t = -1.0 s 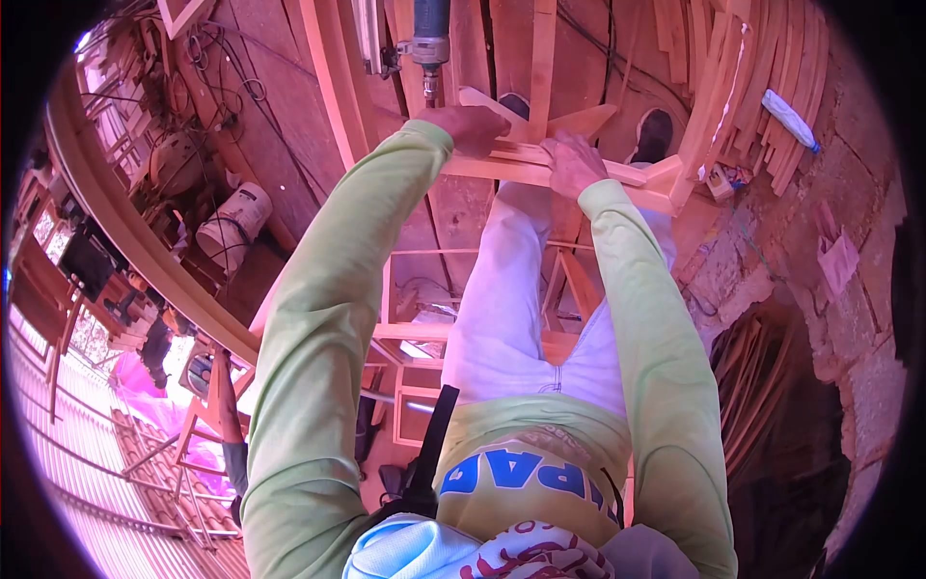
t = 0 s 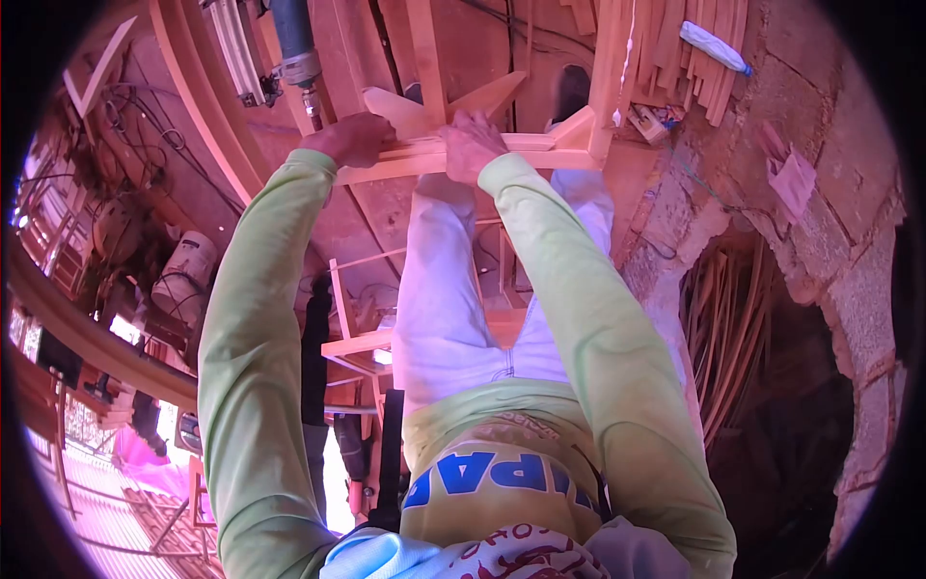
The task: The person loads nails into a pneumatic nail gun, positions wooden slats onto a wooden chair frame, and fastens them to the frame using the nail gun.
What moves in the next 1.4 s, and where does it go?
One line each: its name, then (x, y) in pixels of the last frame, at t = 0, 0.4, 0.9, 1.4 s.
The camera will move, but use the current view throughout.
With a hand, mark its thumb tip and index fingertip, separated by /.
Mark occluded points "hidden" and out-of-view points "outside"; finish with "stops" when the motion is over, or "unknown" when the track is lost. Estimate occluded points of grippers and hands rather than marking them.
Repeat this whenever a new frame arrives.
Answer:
right hand: (455, 153)/(443, 136) (451, 165)/(453, 134) (487, 165)/(478, 130) (485, 165)/(472, 136)

